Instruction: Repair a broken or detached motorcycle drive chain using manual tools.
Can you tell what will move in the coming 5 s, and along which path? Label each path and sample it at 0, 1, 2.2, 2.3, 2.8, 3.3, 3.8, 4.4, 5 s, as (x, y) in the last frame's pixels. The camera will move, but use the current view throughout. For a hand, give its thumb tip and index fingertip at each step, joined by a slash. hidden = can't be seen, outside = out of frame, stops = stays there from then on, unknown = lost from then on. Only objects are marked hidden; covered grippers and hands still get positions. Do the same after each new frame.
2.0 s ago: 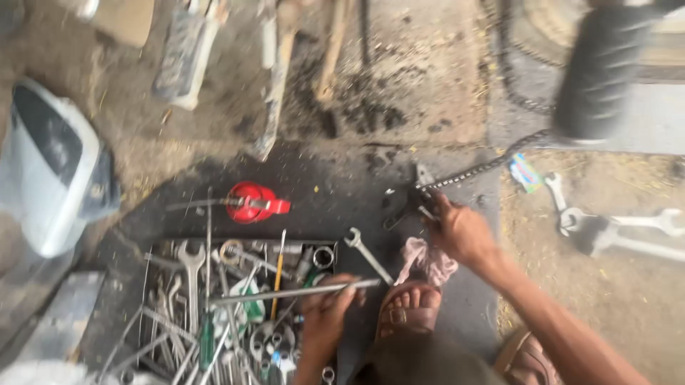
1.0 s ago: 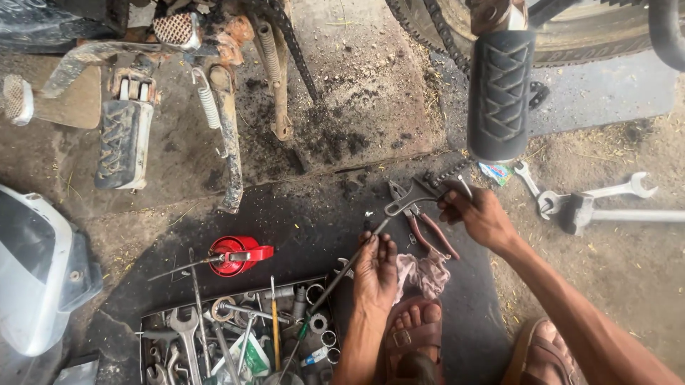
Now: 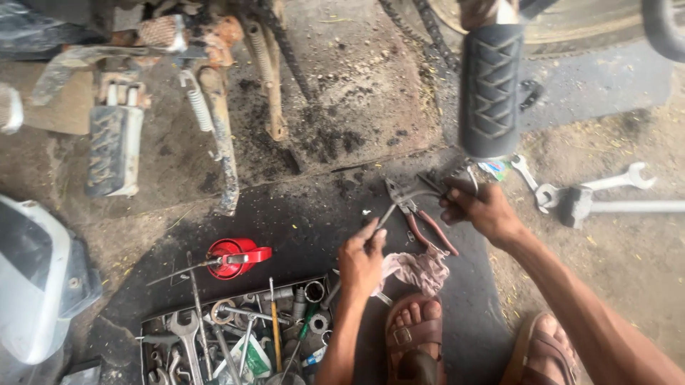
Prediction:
long steel rod: (356, 255) (359, 262) (395, 266) (394, 258) (358, 243) (390, 233) (406, 275) (401, 268) (401, 268)
chain breaker tool: (435, 188) (428, 189) (411, 202) (410, 201) (399, 201) (408, 187) (406, 222) (407, 216) (408, 211)
motorcycle drive chain: (530, 94) (516, 121) (491, 143) (495, 136) (477, 137) (480, 134) (481, 153) (475, 151) (477, 147)
left hand: (381, 232)/(376, 217) (389, 237)/(386, 233) (399, 236)/(388, 211) (404, 227)/(396, 199) (370, 237)/(370, 235) (396, 223)/(401, 220) (386, 222)/(393, 224) (402, 192)/(407, 197) (400, 189)/(399, 202)
right hand: (457, 191)/(448, 179) (469, 208)/(438, 177) (417, 222)/(409, 191) (418, 219)/(411, 187) (414, 212)/(409, 179) (414, 208)/(406, 187) (417, 239)/(407, 216) (425, 241)/(424, 232) (414, 244)/(414, 239)

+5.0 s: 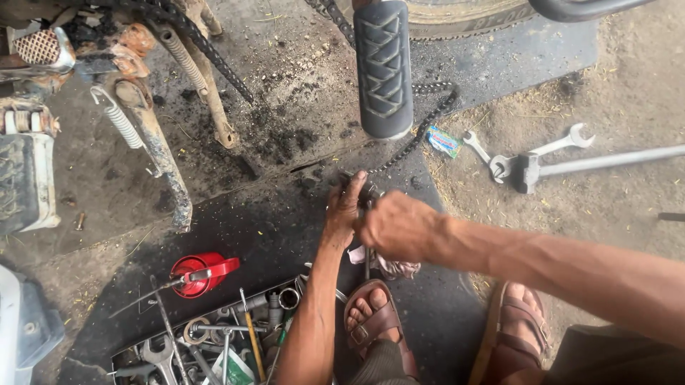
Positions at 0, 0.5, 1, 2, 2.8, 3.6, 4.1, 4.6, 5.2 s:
chain breaker tool: (370, 197) (366, 200) (362, 205) (381, 189) (410, 195) (409, 200) (409, 204) (408, 196) (417, 192)
motorcycle drive chain: (428, 123) (427, 128) (404, 154) (398, 142) (402, 115) (394, 115) (390, 115) (377, 108) (383, 110)
left hand: (359, 176)/(363, 190) (353, 175)/(361, 181) (374, 182)/(376, 201) (400, 202)/(382, 165) (412, 200)/(412, 174) (388, 205)/(376, 183) (421, 218)/(399, 188) (416, 208)/(395, 195) (425, 195)/(404, 200)
right hand: (380, 229)/(379, 224) (368, 261)/(362, 243) (370, 259)/(353, 249) (402, 187)/(407, 175) (423, 175)/(419, 167) unknown

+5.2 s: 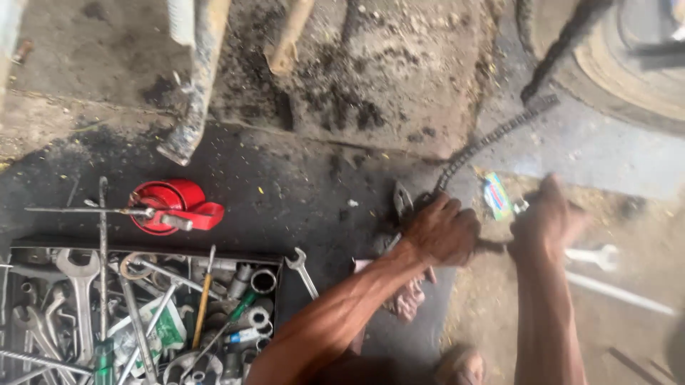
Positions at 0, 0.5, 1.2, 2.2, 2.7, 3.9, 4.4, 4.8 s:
chain breaker tool: (482, 245) (473, 224) (470, 223) (459, 220) (446, 213) hidden hidden hidden
motorcycle drive chain: (498, 134) (529, 138) (503, 132) (544, 142) (483, 180) (594, 141) (480, 194) (576, 174)
left hand: (493, 256)/(457, 239) (481, 232)/(460, 237) (482, 231)/(463, 229) (444, 213)/(433, 167) (454, 180)/(443, 191) (461, 188)/(444, 201) (457, 196)/(438, 201) (454, 198)/(438, 199)
right hand: (552, 174)/(532, 197) (467, 218)/(495, 228) (466, 218)/(485, 229) (489, 206)/(509, 216) (481, 234)/(492, 226) (476, 243)/(478, 281) (476, 260)/(471, 266) (471, 264)/(458, 285)

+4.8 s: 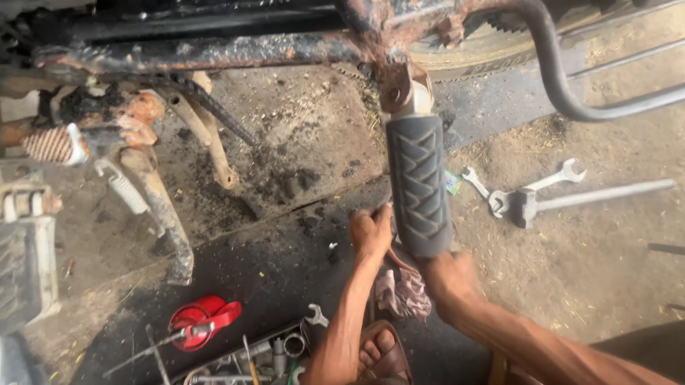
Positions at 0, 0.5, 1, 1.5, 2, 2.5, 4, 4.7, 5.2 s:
motorcycle drive chain: (449, 139) (439, 118) (390, 171) (410, 136) (404, 142) (407, 141) (409, 143) (408, 144) (410, 137)
left hand: (387, 203)/(382, 210) (383, 202)/(379, 211) (374, 197)/(377, 205) (361, 197)/(361, 198) (366, 195)/(373, 200) (370, 194)/(375, 200) (373, 194)/(379, 202) (364, 211)/(375, 200) (368, 213)/(374, 201)
right hand: (421, 247)/(424, 269) (414, 256)/(412, 254) (384, 202)/(384, 192) (406, 205)/(414, 201) (394, 227)/(395, 216) (395, 225)/(398, 218) (387, 226)/(394, 218) (393, 225)/(397, 226) (399, 215)/(406, 235)

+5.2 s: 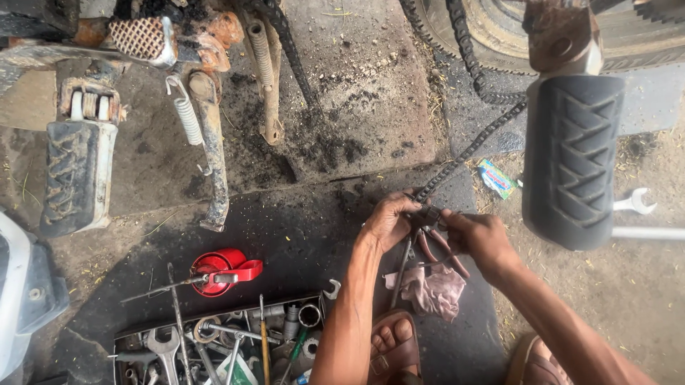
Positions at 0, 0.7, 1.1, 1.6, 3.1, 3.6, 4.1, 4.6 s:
chain breaker tool: (428, 217) (428, 218) (433, 218) (429, 220) (440, 225) (427, 224) (426, 229) (416, 228)
motorcycle drive chain: (484, 136) (485, 139) (485, 143) (482, 146) (486, 127) (496, 132) (500, 137) (491, 143)
left hand: (416, 206)/(423, 195) (403, 196)/(421, 194) (406, 196)/(405, 200) (419, 186)/(429, 200) (430, 203)/(422, 207) (425, 214)/(415, 207) (432, 214)/(421, 207) (419, 176)/(434, 196)
right hand: (449, 215)/(450, 237) (449, 239)/(442, 238) (441, 262)/(479, 235) (426, 271)/(431, 256) (492, 207)/(482, 210) (447, 205)/(434, 220) (447, 216)/(452, 215) (444, 236)/(450, 224)

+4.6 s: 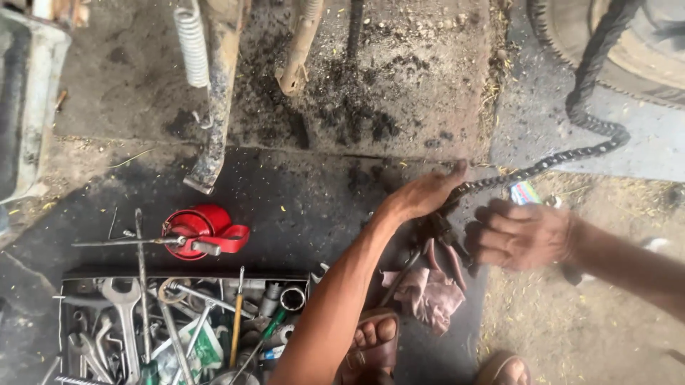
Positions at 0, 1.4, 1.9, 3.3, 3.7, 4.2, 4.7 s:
chain breaker tool: (441, 228) (456, 236) (449, 235) (371, 261) (385, 253) (401, 256) hidden
motorcycle drive chain: (567, 156) (560, 142) (581, 166) (469, 225) (478, 221) (490, 218) (474, 212)
left hand: (467, 170)/(466, 191) (469, 180)/(441, 211) (461, 175)/(442, 192) (384, 253)/(422, 274) (428, 280)/(427, 278) (415, 291)/(409, 275) (385, 251)/(396, 268)
right hand: (476, 251)/(487, 240) (478, 249)/(495, 242) (481, 263)/(484, 256) (394, 314)/(394, 306) (396, 287)/(412, 296) (402, 275)/(425, 292) (394, 286)/(407, 273)

